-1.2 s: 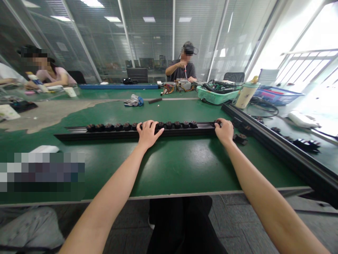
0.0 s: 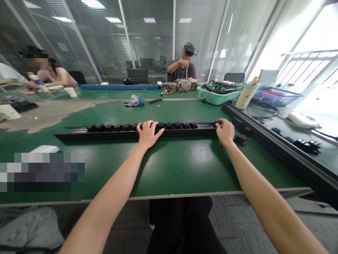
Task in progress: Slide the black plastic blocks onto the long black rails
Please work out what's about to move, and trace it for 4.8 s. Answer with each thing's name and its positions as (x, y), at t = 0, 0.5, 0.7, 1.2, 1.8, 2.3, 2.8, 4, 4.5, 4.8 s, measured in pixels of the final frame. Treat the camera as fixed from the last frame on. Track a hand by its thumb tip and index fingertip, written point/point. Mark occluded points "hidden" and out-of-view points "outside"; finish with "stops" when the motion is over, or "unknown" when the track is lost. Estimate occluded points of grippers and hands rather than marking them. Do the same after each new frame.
right hand: (217, 125)/(217, 121) (219, 125)/(219, 121) (219, 125)/(220, 121) (220, 125)/(220, 121) (219, 125)/(221, 121) (220, 125)/(220, 122) (221, 125)/(222, 122) stops

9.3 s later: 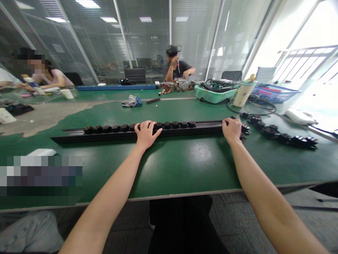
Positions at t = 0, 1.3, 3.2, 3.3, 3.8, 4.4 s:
black plastic block: (228, 123) (231, 125) (236, 127) stops
right hand: (225, 122)/(222, 122) (230, 123)/(225, 120) (231, 122)/(232, 124) (230, 120)/(230, 122) (195, 124)/(196, 123) (188, 125)/(192, 123)

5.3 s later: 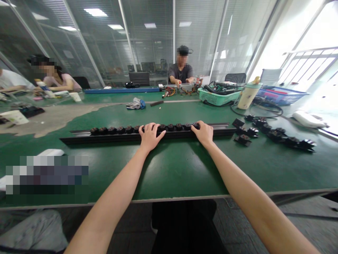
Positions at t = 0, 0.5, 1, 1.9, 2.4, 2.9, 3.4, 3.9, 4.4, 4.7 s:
black plastic block: (196, 126) (197, 127) (198, 126) (200, 126) (201, 125) stops
right hand: (192, 126)/(195, 125) (194, 125)/(197, 125) (194, 125)/(197, 125) (197, 126)/(199, 125) (198, 126)/(200, 125) stops

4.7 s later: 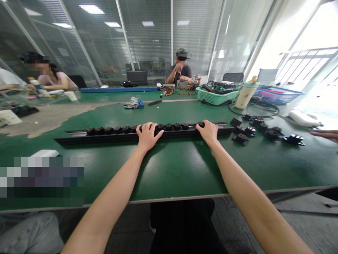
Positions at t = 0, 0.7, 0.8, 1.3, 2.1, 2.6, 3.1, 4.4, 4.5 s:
black plastic block: (201, 125) (203, 124) (203, 124) (205, 124) (206, 124) stops
right hand: (198, 125)/(200, 125) (199, 125)/(201, 125) (199, 125)/(201, 125) (201, 125)/(202, 124) (202, 125)/(204, 124) (203, 125)/(205, 124) stops

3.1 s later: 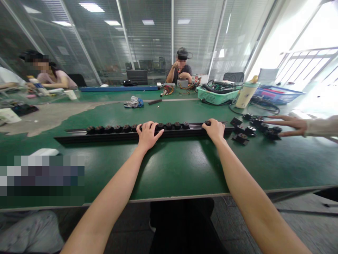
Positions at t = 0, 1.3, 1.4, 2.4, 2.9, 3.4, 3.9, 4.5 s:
right hand: (204, 125)/(206, 124) (206, 124)/(208, 125) (206, 124)/(208, 125) (206, 124)/(208, 125) (207, 124)/(210, 125) (209, 124)/(212, 125) stops

